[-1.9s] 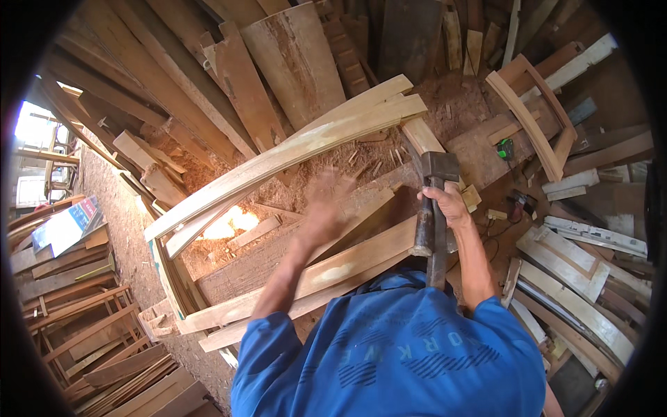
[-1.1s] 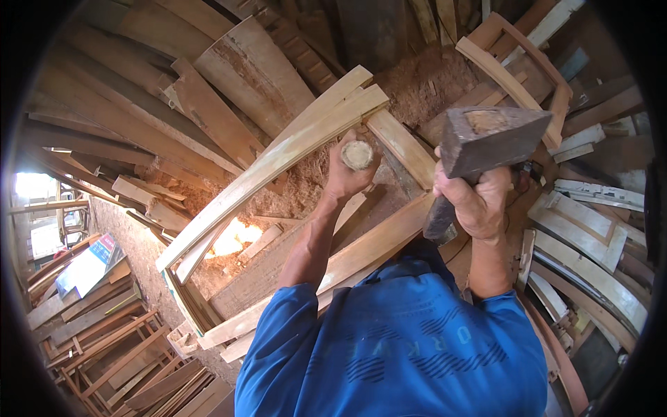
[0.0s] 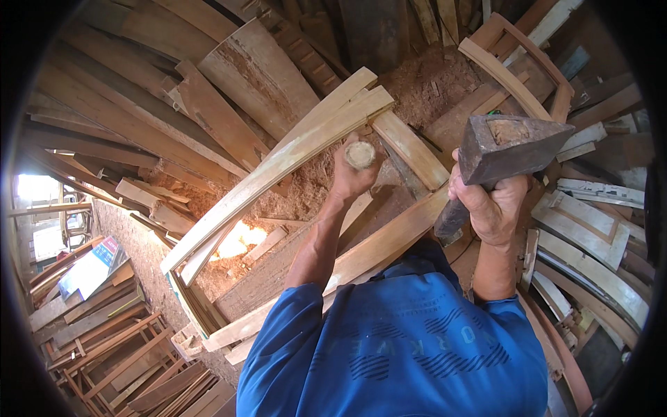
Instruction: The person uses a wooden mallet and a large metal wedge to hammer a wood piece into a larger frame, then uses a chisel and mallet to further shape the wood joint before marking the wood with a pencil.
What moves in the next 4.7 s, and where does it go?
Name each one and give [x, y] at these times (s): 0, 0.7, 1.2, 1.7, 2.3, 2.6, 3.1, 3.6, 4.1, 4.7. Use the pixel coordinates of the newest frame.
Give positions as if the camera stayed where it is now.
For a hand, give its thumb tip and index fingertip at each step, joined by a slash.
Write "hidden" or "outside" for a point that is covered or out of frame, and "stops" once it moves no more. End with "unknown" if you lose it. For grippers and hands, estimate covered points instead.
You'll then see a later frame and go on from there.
metal hatchet with dark handle: [495, 162] [522, 159] [526, 163] [533, 165] [443, 158] [486, 133] [460, 146] [462, 153] [423, 178] [409, 191]
chisel with worn round handle end: [360, 155] [368, 156] [368, 161] [368, 161] [376, 168] [376, 173] [369, 183] [364, 183] [355, 175] [357, 185]
left hand: [382, 150]/[372, 152] [385, 153]/[378, 152] [391, 155]/[379, 156] [389, 154]/[378, 156] [398, 163]/[391, 155] [394, 172]/[388, 168] [389, 183]/[383, 171] [382, 187]/[383, 170] [379, 172]/[373, 161] [376, 168]/[366, 172]
right hand: [458, 178]/[458, 155] [481, 167]/[477, 137] [481, 169]/[477, 141] [485, 169]/[484, 137] [419, 172]/[417, 152] [433, 154]/[431, 131] [421, 170]/[421, 150] [412, 187]/[409, 168] [405, 198]/[404, 186] [387, 191]/[383, 187]

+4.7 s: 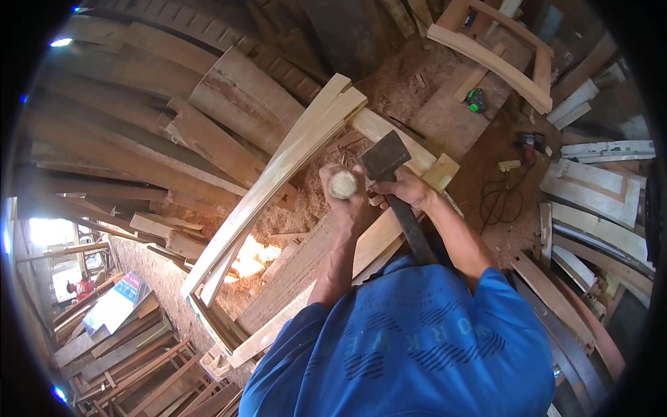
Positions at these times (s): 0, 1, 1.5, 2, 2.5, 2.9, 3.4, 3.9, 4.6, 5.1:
metal hatchet with dark handle: [394, 182] [466, 127] [453, 115] [453, 111] [457, 120] [457, 120] [457, 120] [457, 120] [459, 121] [480, 92]
chisel with worn round handle end: [343, 186] [480, 175] [467, 149] [449, 133] [450, 135] [461, 153] [417, 170] [371, 194] [346, 173] [345, 183]
short wood piece with tenon: hidden [337, 228] [342, 210] [348, 206] [330, 243] [329, 237] [327, 237] [332, 241] stops
left hand: [358, 167]/[349, 172] [354, 227]/[348, 200] [358, 218]/[350, 179] [362, 215]/[357, 178] [354, 232]/[342, 214] [355, 224]/[348, 191] [354, 227]/[342, 197] [375, 195]/[370, 151] [366, 161]/[356, 163] [363, 172]/[356, 175]
right hand: [375, 187]/[372, 184] [461, 150]/[457, 139] [451, 127]/[454, 118] [456, 132]/[460, 116] [461, 149]/[460, 138] [464, 158]/[461, 150] [413, 158]/[405, 160] [377, 168]/[365, 169] [471, 142]/[474, 126] [462, 131]/[470, 128]

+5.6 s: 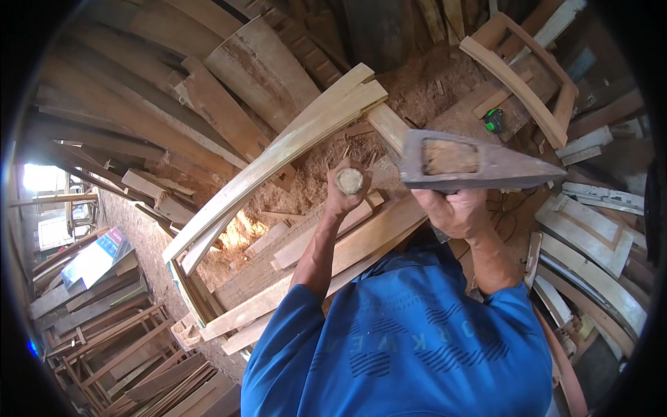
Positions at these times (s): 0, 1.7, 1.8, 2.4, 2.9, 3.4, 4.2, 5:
metal hatchet with dark handle: [469, 169] [461, 144] [461, 158] stops
chisel with worn round handle end: [349, 181] [331, 197] [315, 214] [386, 184] [461, 154] [418, 157] [381, 190] [382, 191]
short wood piece with tenon: [325, 232] [325, 232] [325, 232] [325, 232] [319, 231] [312, 234] stops
left hand: [370, 177]/[362, 175] [361, 189]/[366, 167] [349, 213]/[360, 194] [358, 188]/[365, 169] [365, 219]/[351, 175] [337, 228]/[324, 215] [341, 232]/[336, 219] [342, 232]/[337, 219]
right hand: [415, 182]/[415, 165] [463, 166]/[470, 159] [466, 177]/[470, 173] [464, 169]/[469, 161] [457, 153]/[453, 143] [429, 156]/[422, 147] [383, 187]/[388, 188] [385, 190]/[390, 189]

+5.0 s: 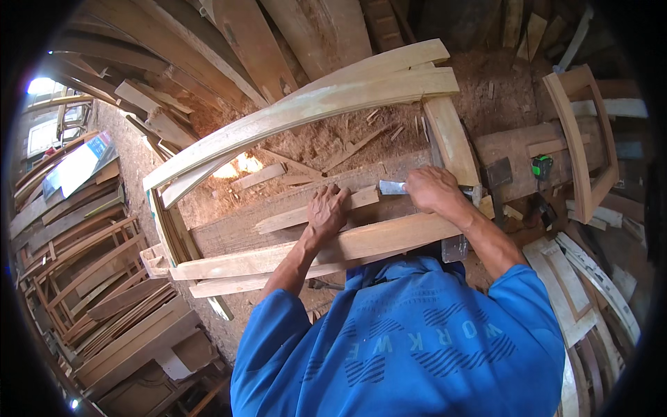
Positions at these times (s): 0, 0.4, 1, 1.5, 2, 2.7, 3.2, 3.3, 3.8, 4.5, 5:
metal hatchet with dark handle: [497, 188] [497, 188] [497, 188] [497, 188] [497, 188] [490, 187] [573, 205] [594, 232] [583, 286] [443, 220] [447, 218]
chisel with worn round handle end: [409, 189] [406, 190] [428, 202] [437, 189] [433, 193] [388, 164] [379, 162] [382, 163] [381, 167] [377, 189] [374, 169]
short wood piece with tenon: [317, 211] [317, 212] [325, 210] [325, 209] [333, 229] stops
left hand: [348, 210]/[347, 194] [348, 210]/[349, 194] [345, 211]/[356, 188] [351, 210]/[356, 180] [383, 215]/[380, 158] [423, 180]/[415, 171] [415, 173]/[407, 170] [416, 174]/[408, 172] [413, 177]/[405, 174] [409, 200]/[409, 189] [413, 189]/[411, 181]
right hand: [413, 190]/[418, 189] [410, 190]/[419, 189] [418, 191]/[417, 193] [439, 184]/[438, 150] [455, 165]/[447, 153] [483, 223]/[494, 206] [536, 234]/[542, 233] [554, 244]/[563, 242] [545, 284]/[557, 272] [452, 238]/[454, 220] [449, 247]/[453, 223]

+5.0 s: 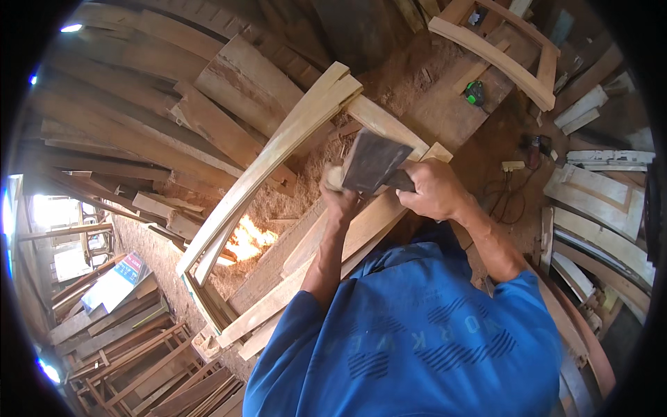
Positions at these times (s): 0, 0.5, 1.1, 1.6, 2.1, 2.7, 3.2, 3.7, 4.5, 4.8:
metal hatchet with dark handle: [388, 172] [421, 157] [460, 117] stops
chisel with worn round handle end: [335, 178] [431, 203] [480, 148] [472, 137] [473, 131] [472, 139] stops
short wood piece with tenon: [311, 242] [311, 242] [315, 225] [312, 223] [311, 221] [316, 231] [316, 228] [315, 237] [321, 241] [317, 236]
left hand: [364, 174]/[359, 168] [450, 227]/[460, 208] [347, 204]/[353, 194] [332, 200]/[321, 187] [336, 196]/[330, 179] [348, 214]/[345, 190] [349, 209]/[352, 193] [349, 211]/[351, 204] [354, 214]/[332, 195] [341, 208]/[323, 196]
right hand: [402, 193]/[393, 172] [424, 176]/[416, 174] [467, 136]/[469, 125] [463, 140]/[469, 125] [467, 139]/[475, 119] [480, 153]/[490, 141] [481, 157]/[491, 145] [471, 111]/[486, 91] [435, 119]/[438, 99] [378, 170]/[376, 151]

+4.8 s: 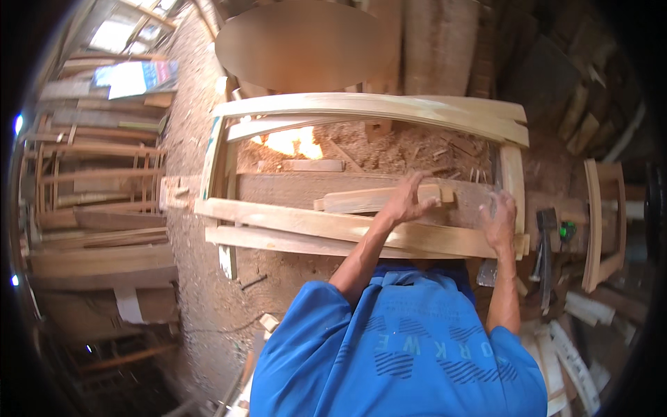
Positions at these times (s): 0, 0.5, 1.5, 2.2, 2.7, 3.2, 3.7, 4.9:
short wood piece with tenon: [380, 199] [379, 192] [379, 192] [379, 192] [379, 192] [379, 192] [380, 197] [362, 203]
hand saw with dark handle: hidden [314, 314] [330, 297] [332, 298] [343, 319] [361, 297] [470, 193] [438, 193]
left hand: [434, 204]/[427, 180] [370, 295]/[360, 292] [353, 304]/[348, 310] [349, 302]/[345, 308] [355, 351]/[357, 345] [318, 316]/[307, 296] [415, 204]/[412, 177] [401, 182]/[403, 172]
right hand: [483, 208]/[493, 194] [397, 217]/[394, 199] [422, 274]/[419, 259] [414, 273]/[411, 259] [361, 311]/[341, 299] [390, 288]/[393, 270] [493, 234]/[493, 211] [452, 215]/[452, 200]

